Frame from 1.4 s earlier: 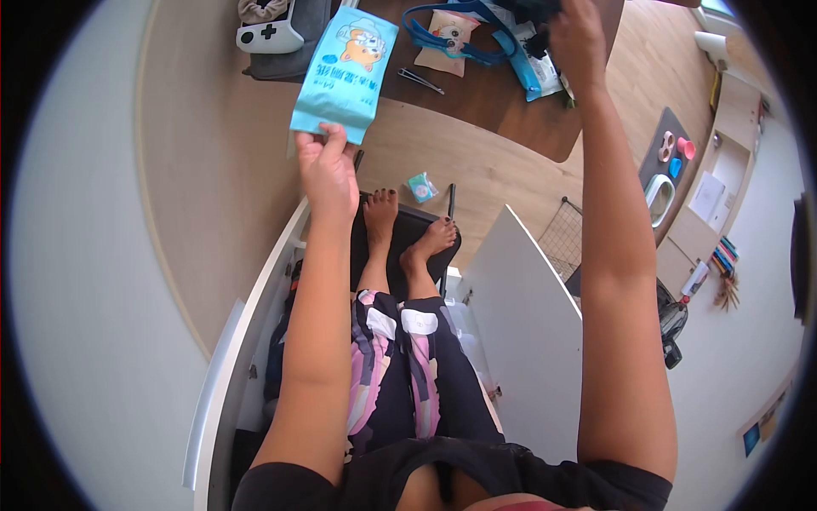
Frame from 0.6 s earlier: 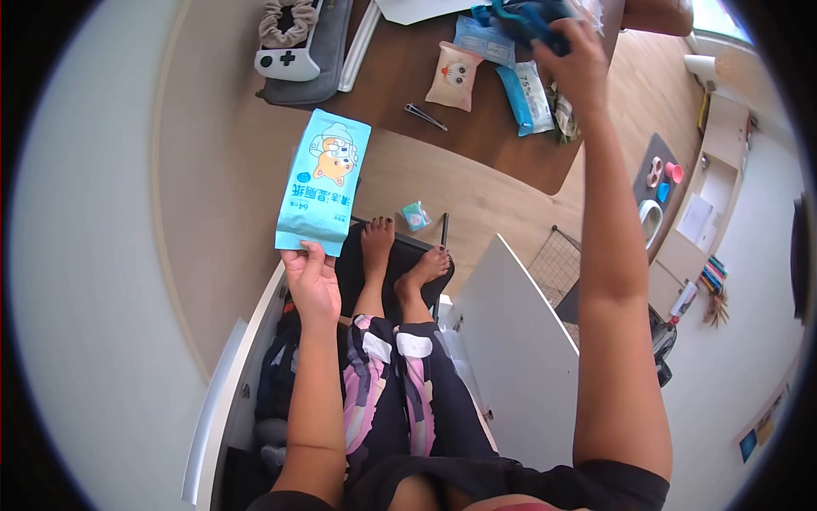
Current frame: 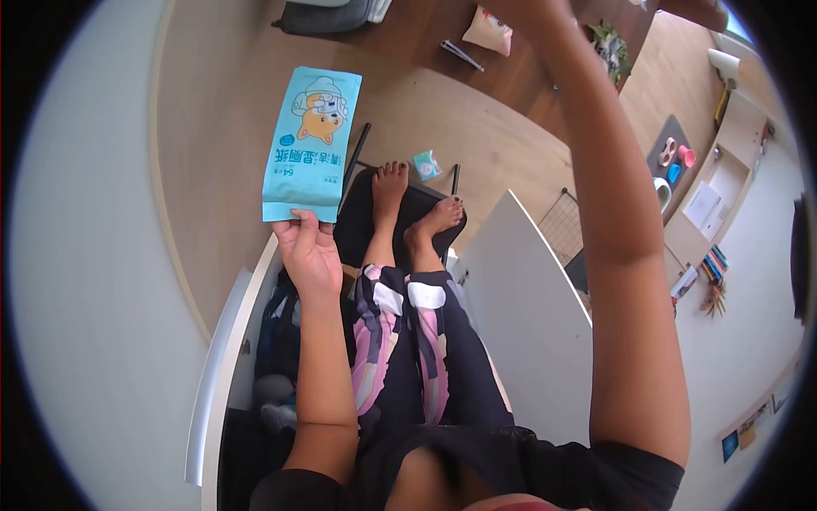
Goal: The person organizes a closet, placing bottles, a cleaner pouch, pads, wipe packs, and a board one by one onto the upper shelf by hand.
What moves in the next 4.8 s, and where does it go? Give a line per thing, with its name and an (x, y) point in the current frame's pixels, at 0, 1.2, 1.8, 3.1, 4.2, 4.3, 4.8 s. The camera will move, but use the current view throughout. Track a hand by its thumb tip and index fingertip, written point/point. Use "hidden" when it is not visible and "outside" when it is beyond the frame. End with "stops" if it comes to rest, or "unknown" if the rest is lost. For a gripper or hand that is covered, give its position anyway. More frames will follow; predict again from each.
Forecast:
large turquoise wet wipes pack: (311, 144) (382, 160) (456, 126) (376, 158) (457, 211) (486, 244) (697, 486)
blue and white alcohol wipes pack: (569, 59) (569, 59) (569, 48) (381, 184) (459, 248) (483, 286) (684, 492)
peach cartoon packet: (489, 31) (489, 31) (489, 31) (498, 6) (582, 221) (605, 286) (588, 500)
flat light blue packet: hidden hidden hidden outside (558, 213) (589, 277) (530, 502)
left hand: (305, 209)/(289, 191) (365, 235)/(347, 207) (452, 142)/(446, 122) (363, 195)/(364, 160) (441, 250)/(441, 206) (461, 287)/(467, 229) outside/(702, 473)
right hand: outside (419, 136)/(408, 132) (559, 61)/(581, 58) (505, 26)/(519, 0) (603, 236)/(584, 206) (629, 309)/(615, 269) outside/(597, 508)

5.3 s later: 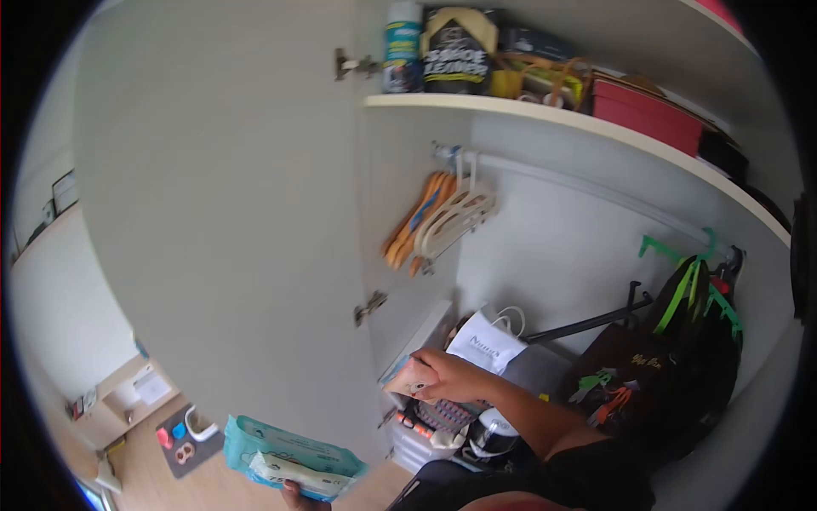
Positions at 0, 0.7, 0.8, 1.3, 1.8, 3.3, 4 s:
large turquoise wet wipes pack: (294, 452) (412, 293) (420, 278) (541, 182) (730, 158) (730, 168) (749, 181)
blue and white alcohol wipes pack: (299, 477) (401, 321) (402, 304) (505, 182) (733, 118) (733, 148) (739, 155)
peach cartoon packet: (412, 378) (582, 326) (599, 332) (676, 380) (695, 390) (694, 396) (730, 357)
flat light blue packet: (393, 373) (562, 310) (580, 312) (664, 359) (687, 369) (687, 376) (716, 336)
left hand: (288, 480)/(289, 453) (385, 319)/(399, 296) (390, 302)/(408, 278) (488, 151)/(512, 148) (736, 91)/(745, 111) (740, 141)/(731, 157) (743, 171)/(745, 125)
right hand: (417, 396)/(411, 357) (574, 335)/(583, 313) (591, 339)/(602, 318) (669, 382)/(685, 361) (690, 392)/(704, 375) (691, 397)/(705, 376) (727, 357)/(746, 328)

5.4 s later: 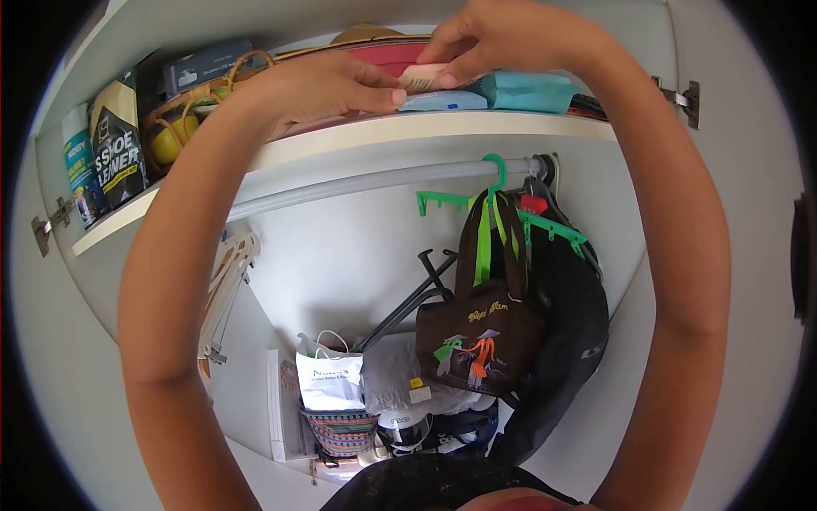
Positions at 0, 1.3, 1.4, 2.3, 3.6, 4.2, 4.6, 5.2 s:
left hand: (414, 102)/(395, 102) (259, 98)/(250, 5) (92, 191)/(96, 128) outside outside outside outside outside
right hand: (458, 90)/(438, 66) (579, 49)/outside (613, 100)/(623, 45) outside outside outside outside outside

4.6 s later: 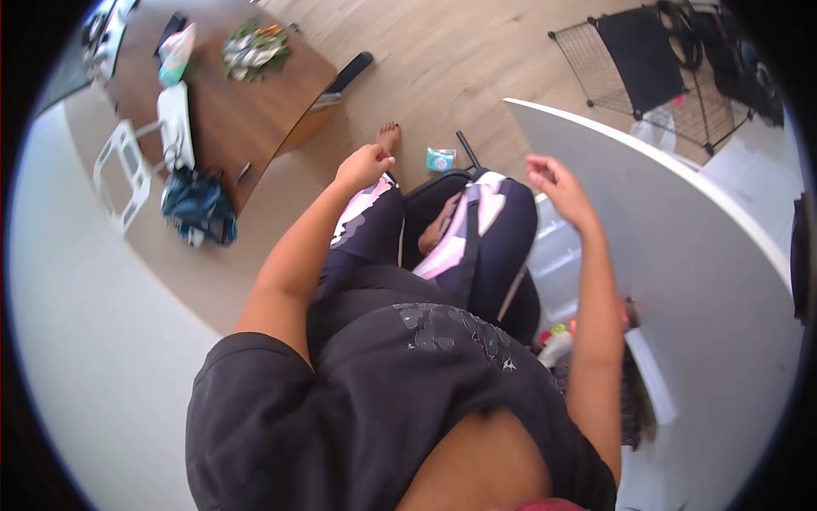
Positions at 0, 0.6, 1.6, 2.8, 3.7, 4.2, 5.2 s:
small turquoise pack in clear plastic: (440, 160) (440, 160) (441, 163) (406, 101) (422, 95) (397, 115) (365, 128)
gray-framed whiteboard: hidden (264, 138) (264, 138) (265, 140) (287, 150) (306, 154) (306, 161)
large orange envelope: hidden (296, 135) (296, 135) (323, 120) (328, 127) (331, 131) (341, 137)
brown folder with papers: hidden (295, 120) (295, 120) hidden hidden (332, 114) (334, 115)
left hand: (391, 161)/(385, 160) (421, 106)/(423, 110) (410, 102)/(418, 104) (324, 100)/(325, 90) (330, 117)/(329, 115) (331, 111)/(327, 105) (335, 117)/(328, 110)
right hand: (532, 175)/(530, 161) (438, 153)/(446, 154) (444, 167)/(441, 166) (403, 108)/(412, 95) (417, 100)/(428, 89) (396, 118)/(405, 110) (371, 136)/(366, 120)

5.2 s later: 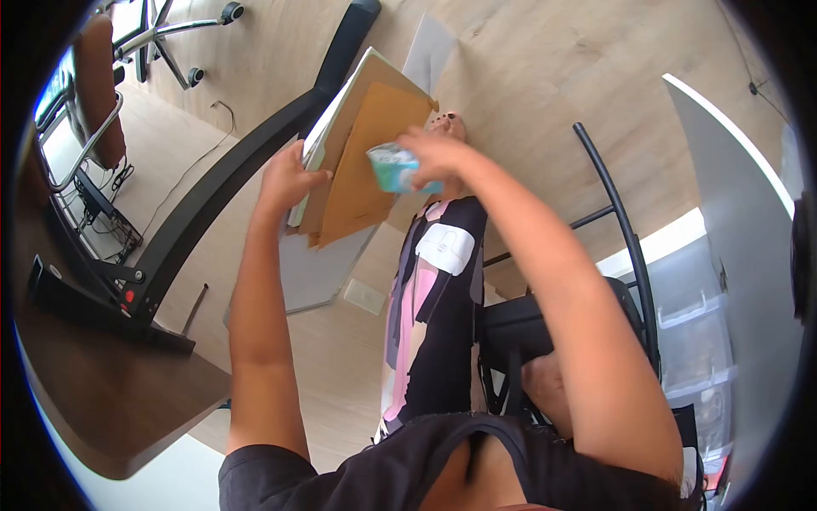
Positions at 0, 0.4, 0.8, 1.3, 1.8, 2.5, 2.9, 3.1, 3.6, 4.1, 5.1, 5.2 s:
small turquoise pack in clear plastic: (402, 169) (456, 54) (471, 89) (618, 87) (707, 226) hidden hidden hidden hidden hidden (135, 474) (135, 474)
gray-framed whiteboard: (313, 249) (314, 244) (307, 256) (291, 272) (231, 403) hidden outside outside outside outside stops
large orange envelope: (370, 164) (368, 158) (367, 173) (385, 171) outside hidden hidden (81, 438) (81, 425) hidden (70, 408) (69, 409)
brown folder with papers: (342, 134) (347, 129) (348, 142) (348, 100) (149, 25) hidden (90, 464) (98, 434) (103, 422) (104, 476) stops
white envelope: (429, 54) (419, 46) (436, 81) (589, 27) (747, 295) hidden hidden hidden (116, 504) (127, 508) outside outside
left hand: (326, 175)/(308, 160) (329, 174)/(308, 165) (322, 195)/(303, 183) (308, 187)/(286, 149) (202, 119)/(193, 73) unknown
right hand: (419, 188)/(400, 146) (447, 61)/(438, 64) (498, 91)/(480, 82) (606, 107)/(618, 61) (679, 174)/(666, 106) unknown

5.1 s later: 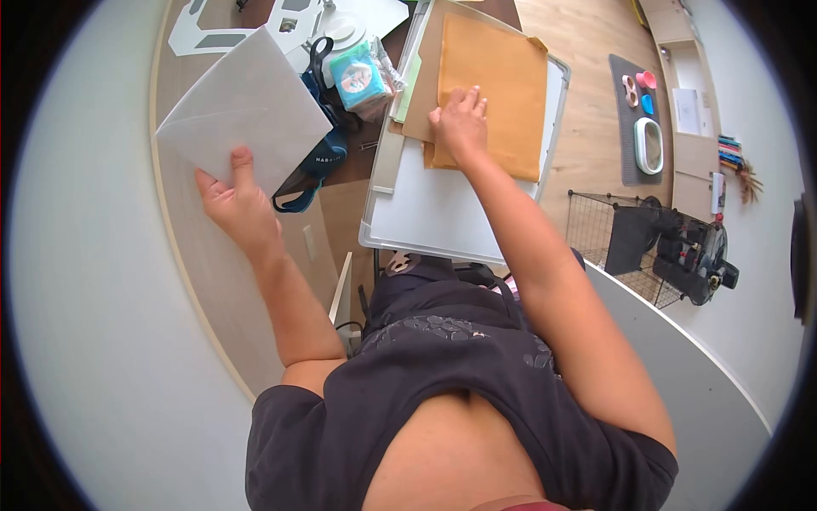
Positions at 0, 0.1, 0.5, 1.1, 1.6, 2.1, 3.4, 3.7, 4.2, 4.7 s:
large orange envelope: (493, 92) (495, 92) (541, 104) (544, 103) (537, 104) (535, 104) (548, 77) (544, 81) (547, 91) (497, 101)
brown folder with papers: (425, 79) (425, 79) (425, 79) (425, 79) (425, 79) (425, 79) (535, 80) (528, 85) (530, 89) (440, 76)
white envelope: (245, 118) (254, 112) (410, 88) (430, 101) (396, 75) (402, 76) hidden (513, 86) (510, 84) hidden
left hand: (239, 144)/(216, 140) (246, 140)/(227, 136) (391, 85)/(373, 72) (419, 94)/(403, 81) (380, 75)/(371, 68) (386, 81)/(375, 68) (480, 88)/(521, 104) (510, 104)/(513, 99) (504, 110)/(494, 94) (443, 64)/(420, 56)
right hand: (435, 110)/(460, 89) (438, 109)/(454, 98) (543, 128)/(537, 134) (541, 133)/(536, 141) (535, 135)/(531, 141) (534, 134)/(530, 143) (511, 126)/(534, 101) (528, 132)/(528, 107) (532, 133)/(533, 109) (522, 118)/(534, 103)

